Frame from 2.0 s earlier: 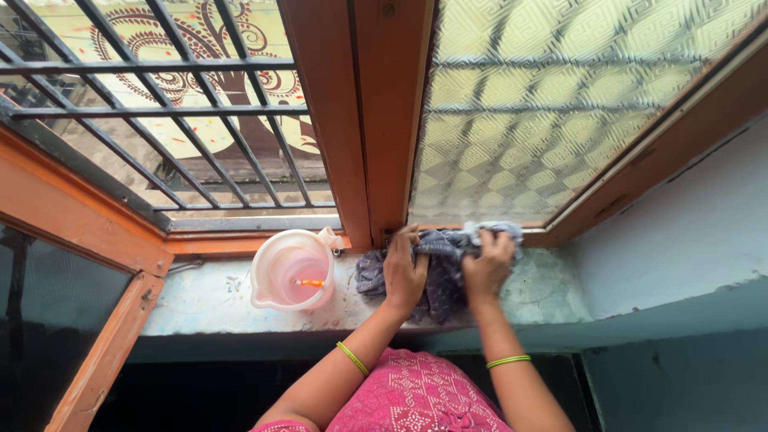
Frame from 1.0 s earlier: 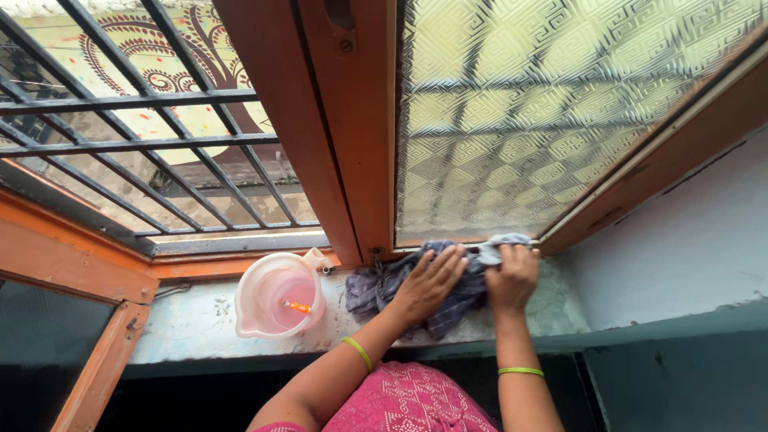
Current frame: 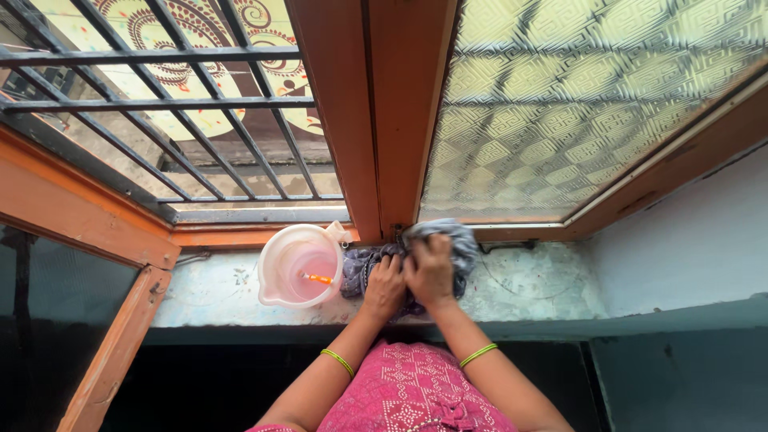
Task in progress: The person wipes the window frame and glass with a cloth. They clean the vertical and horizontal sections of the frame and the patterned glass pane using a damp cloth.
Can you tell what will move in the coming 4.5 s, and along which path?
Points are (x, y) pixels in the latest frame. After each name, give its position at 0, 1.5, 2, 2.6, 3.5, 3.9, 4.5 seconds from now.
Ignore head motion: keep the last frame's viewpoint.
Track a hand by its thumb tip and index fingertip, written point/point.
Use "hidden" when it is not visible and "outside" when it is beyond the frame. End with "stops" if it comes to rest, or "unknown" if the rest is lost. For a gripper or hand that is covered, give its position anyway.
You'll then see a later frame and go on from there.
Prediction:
dark purple patterned cloth with a light grey end: (408, 258) (446, 269) (418, 264) (393, 39) (394, 78) outside outside
left hand: (405, 277)/(406, 266) (436, 274)/(442, 264) (437, 285)/(414, 257) (428, 123)/(398, 55) (412, 148)/(406, 99) (467, 134)/(384, 13) (446, 64)/outside
right hand: (412, 253)/(416, 235) (468, 257)/(467, 243) (438, 225)/(434, 212) outside outside outside outside

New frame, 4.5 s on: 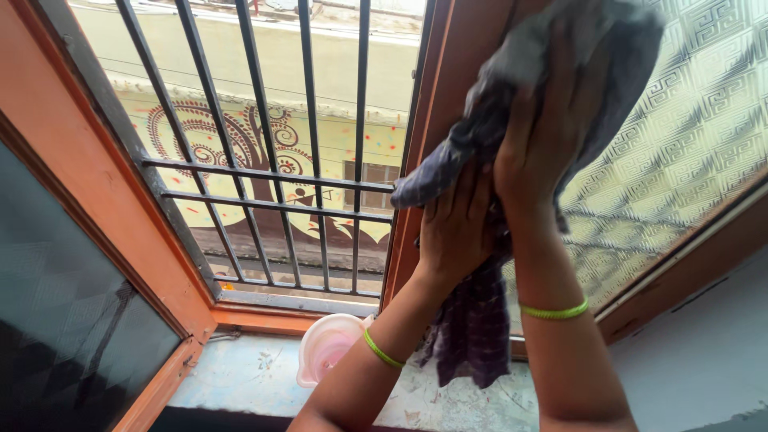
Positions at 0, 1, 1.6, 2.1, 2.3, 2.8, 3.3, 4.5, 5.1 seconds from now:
dark purple patterned cloth with a light grey end: (494, 156) (499, 178) (451, 285) (454, 245) (453, 243) (440, 303) (457, 282) (573, 102) (715, 29)
left hand: (494, 214)/(483, 166) (493, 236)/(486, 195) (437, 323)/(435, 301) (452, 282)/(441, 254) (453, 276)/(440, 249) (442, 336)/(429, 311) (467, 313)/(451, 277) (626, 128)/(604, 38) outside
right hand: (529, 91)/(559, 38) (528, 104)/(557, 43) (454, 263)/(473, 234) (466, 220)/(483, 183) (461, 220)/(478, 182) (443, 291)/(458, 266) (471, 252)/(491, 217) outside outside

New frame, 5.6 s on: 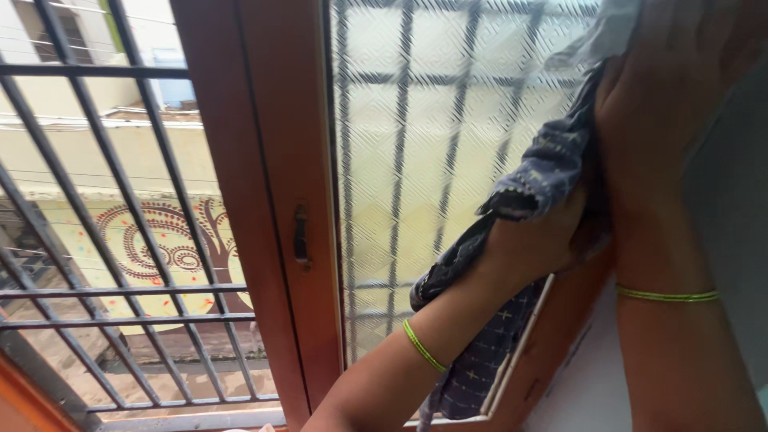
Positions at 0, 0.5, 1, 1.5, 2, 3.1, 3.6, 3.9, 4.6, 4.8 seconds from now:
dark purple patterned cloth with a light grey end: (546, 186) (555, 220) (577, 172) (572, 209) (565, 252) (557, 249) (537, 310) (520, 339) (490, 406) (480, 418)
left hand: (593, 230)/(580, 174) (567, 238)/(582, 203) (622, 183)/(617, 119) (597, 235)/(600, 179) (580, 312)/(594, 292) (540, 292)/(558, 248) (522, 355)/(533, 316) (504, 388)/(516, 352) outside/(480, 418) outside/(473, 424)
right hand: (634, 66)/(656, 9) (646, 111)/(666, 58) (677, 23)/outside (664, 84)/(713, 49) (590, 198)/(630, 169) (606, 161)/(665, 124) (566, 246)/(618, 223) (545, 291)/(588, 276) (510, 369)/(542, 359) (500, 385)/(532, 373)

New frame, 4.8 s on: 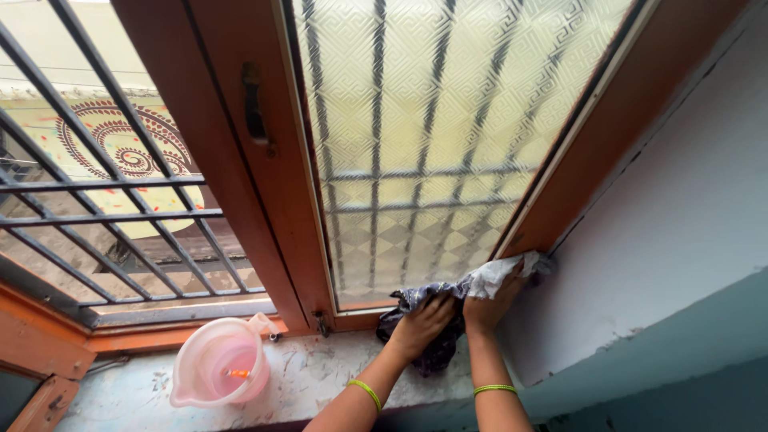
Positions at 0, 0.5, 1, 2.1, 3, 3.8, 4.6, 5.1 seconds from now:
dark purple patterned cloth with a light grey end: (458, 300) (470, 255) (455, 294) (465, 304) (450, 315) (433, 326) (393, 337) (346, 351)
left hand: (440, 325)/(452, 305) (446, 279)/(460, 258) (433, 314)/(448, 293) (448, 324)/(460, 307) (432, 327)/(438, 316) (419, 332)/(425, 321) (375, 347)/(382, 332) (337, 366)/(337, 347)
right hand: (480, 271)/(511, 259) (501, 206)/(548, 193) (481, 260)/(516, 249) (502, 290)/(527, 273) (481, 297)/(492, 286) (452, 326)/(463, 308) (413, 321)/(420, 313) (347, 340)/(350, 329)

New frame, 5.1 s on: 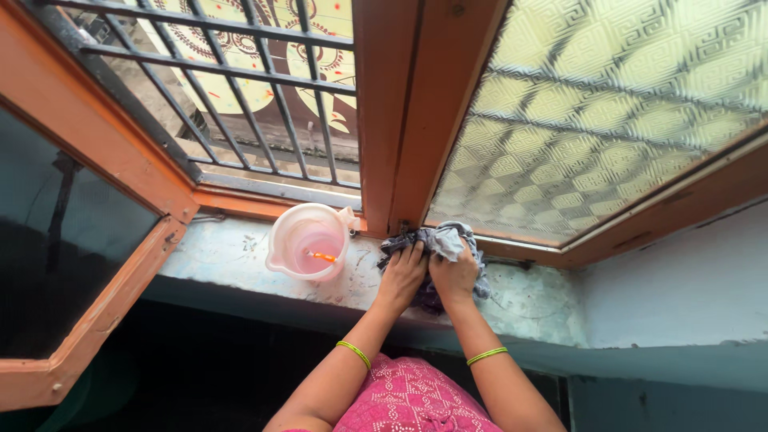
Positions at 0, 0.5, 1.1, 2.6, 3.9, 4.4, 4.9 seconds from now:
dark purple patterned cloth with a light grey end: (432, 258) (414, 261) (404, 267) (494, 205) (442, 102) (444, 109) (453, 66)
left hand: (419, 268)/(423, 251) (403, 274)/(406, 266) (390, 274)/(391, 266) (476, 223)/(480, 198) (477, 131)/(440, 68) (452, 154)/(433, 88) (455, 81)/outside
right hand: (436, 249)/(442, 239) (419, 265)/(430, 246) (412, 266)/(413, 244) (544, 181)/(562, 168) outside outside outside

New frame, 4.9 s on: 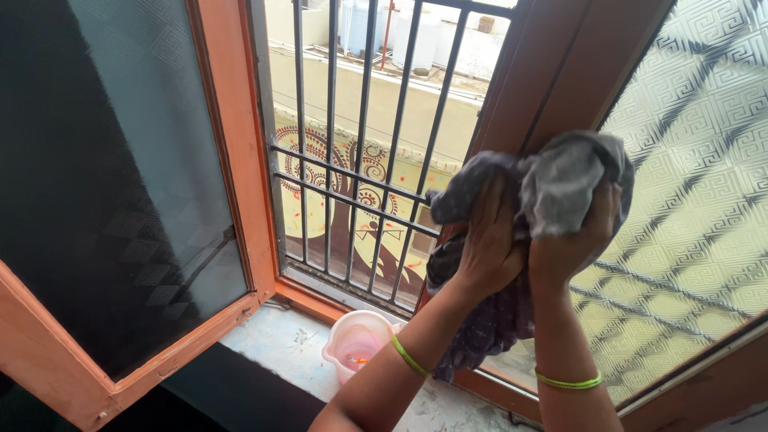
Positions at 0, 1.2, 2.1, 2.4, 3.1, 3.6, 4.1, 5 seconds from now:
dark purple patterned cloth with a light grey end: (522, 234) (515, 233) (474, 344) (480, 302) (465, 326) (456, 339) (467, 310) (458, 364)
left hand: (520, 243)/(515, 190) (515, 236)/(507, 204) (481, 339)/(478, 305) (497, 302)/(488, 267) (481, 327)/(476, 297) (459, 345)/(465, 321) (472, 296)/(474, 276) (456, 358)/(458, 337)
right hand: (550, 188)/(583, 179) (526, 188)/(589, 166) (475, 313)/(490, 295) (501, 277)/(509, 264) (465, 301)/(487, 286) (458, 319)/(480, 307) (483, 282)/(511, 268) (467, 352)/(475, 333)

